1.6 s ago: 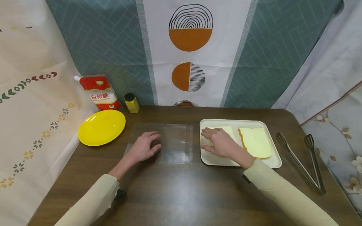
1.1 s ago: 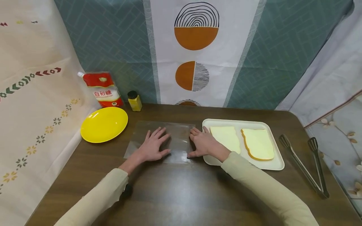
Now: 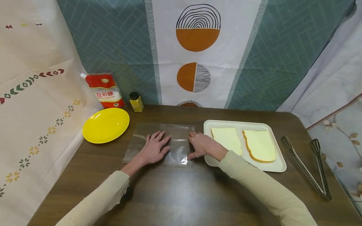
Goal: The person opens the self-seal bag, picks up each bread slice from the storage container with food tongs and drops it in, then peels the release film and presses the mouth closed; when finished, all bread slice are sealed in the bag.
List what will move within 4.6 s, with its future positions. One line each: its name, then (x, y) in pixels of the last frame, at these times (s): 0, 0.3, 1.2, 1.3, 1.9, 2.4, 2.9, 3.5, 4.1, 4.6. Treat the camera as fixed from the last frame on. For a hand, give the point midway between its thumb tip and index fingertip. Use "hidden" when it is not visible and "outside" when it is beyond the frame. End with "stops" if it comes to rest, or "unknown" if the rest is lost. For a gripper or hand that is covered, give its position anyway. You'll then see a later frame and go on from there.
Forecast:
left hand: (169, 143) (169, 143) (167, 142) (167, 142) (165, 140) (166, 140) (165, 139) (164, 138) (160, 136) (160, 135)

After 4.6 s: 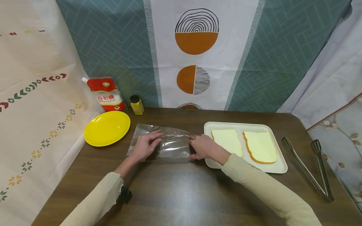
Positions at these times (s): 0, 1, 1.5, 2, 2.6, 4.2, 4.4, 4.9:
metal food tongs: (314, 169) (314, 169) (314, 169) (312, 170) (311, 171) (284, 176) (281, 177) (272, 178)
right hand: (188, 151) (188, 147) (255, 138) (314, 164) (314, 164) (286, 168) (283, 170) (275, 172)

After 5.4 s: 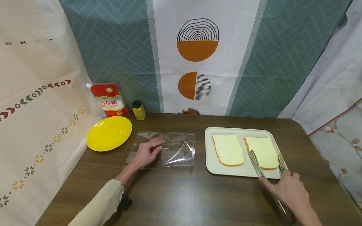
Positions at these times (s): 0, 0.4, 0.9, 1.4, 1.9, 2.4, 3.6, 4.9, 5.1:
metal food tongs: (272, 184) (272, 185) (273, 184) (278, 182) (283, 179) (268, 172) (223, 159) (198, 153) (196, 152)
slice of white bread: (262, 153) (262, 153) (262, 153) (265, 149) (263, 145) (233, 144) (189, 151) (169, 149) (168, 149)
right hand: (273, 178) (272, 179) (273, 179) (277, 179) (282, 174) (260, 168) (218, 159) (192, 151) (191, 151)

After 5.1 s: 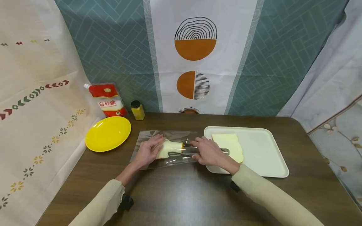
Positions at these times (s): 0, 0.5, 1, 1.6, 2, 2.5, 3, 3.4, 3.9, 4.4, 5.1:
metal food tongs: (195, 152) (192, 150) (192, 150) (189, 149) (188, 149) (188, 148) (190, 149) (195, 148) (211, 149) (230, 159) (247, 175)
right hand: (190, 150) (187, 149) (186, 149) (183, 148) (182, 148) (183, 148) (185, 149) (191, 148) (206, 151) (226, 158) (245, 172)

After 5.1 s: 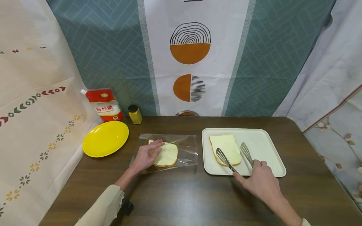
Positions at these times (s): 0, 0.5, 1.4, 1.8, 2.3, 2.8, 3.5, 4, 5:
metal food tongs: (245, 175) (240, 180) (237, 180) (237, 179) (240, 178) (250, 170) (248, 162) (241, 161) (217, 154)
slice of white bread: (225, 150) (225, 150) (225, 150) (224, 150) (222, 145) (218, 142) (208, 148) (201, 151) (181, 152)
right hand: (242, 172) (238, 178) (235, 178) (235, 178) (237, 176) (243, 165) (241, 160) (235, 159) (212, 154)

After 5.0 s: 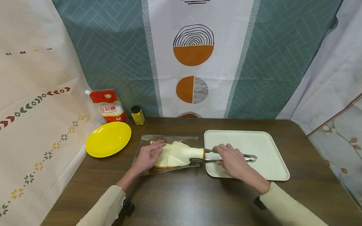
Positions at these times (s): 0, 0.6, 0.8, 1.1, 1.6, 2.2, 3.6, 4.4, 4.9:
metal food tongs: (219, 156) (207, 155) (204, 155) (200, 155) (195, 155) (191, 155) (188, 155) (190, 155) (199, 157)
slice of white bread: (183, 153) (174, 152) (172, 153) (169, 152) stops
right hand: (214, 156) (203, 155) (200, 155) (195, 154) (190, 154) (187, 154) (183, 153) (186, 155) (197, 157)

